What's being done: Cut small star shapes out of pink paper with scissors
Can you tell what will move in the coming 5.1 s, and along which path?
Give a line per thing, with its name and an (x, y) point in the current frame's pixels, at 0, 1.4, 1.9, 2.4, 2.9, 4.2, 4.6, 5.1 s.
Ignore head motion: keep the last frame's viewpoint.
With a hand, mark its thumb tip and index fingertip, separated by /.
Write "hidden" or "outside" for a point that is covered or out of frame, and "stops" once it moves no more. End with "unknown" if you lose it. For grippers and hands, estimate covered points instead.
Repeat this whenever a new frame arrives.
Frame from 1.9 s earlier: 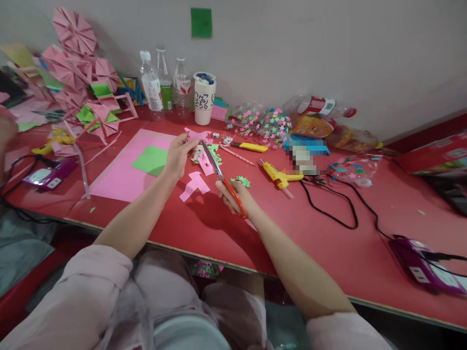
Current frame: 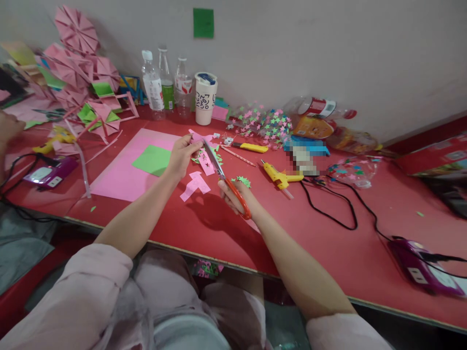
red-handled scissors: (226, 180) (228, 179) (228, 178) (226, 180) (226, 179) (236, 173) (226, 178) (224, 179)
small pink paper piece: (200, 138) (205, 138) (202, 138) (206, 138) (206, 137) (216, 132) (200, 133) (197, 132)
left hand: (201, 142)/(199, 146) (205, 141)/(203, 148) (202, 143)/(199, 149) (206, 142)/(205, 150) (207, 143)/(203, 153) (217, 150)/(216, 155) (203, 136)/(204, 147) (198, 134)/(195, 146)
right hand: (214, 179)/(224, 196) (218, 179)/(223, 195) (218, 178)/(227, 195) (217, 178)/(220, 195) (215, 178)/(221, 196) (227, 171)/(228, 190) (214, 180)/(224, 195) (212, 181)/(222, 196)

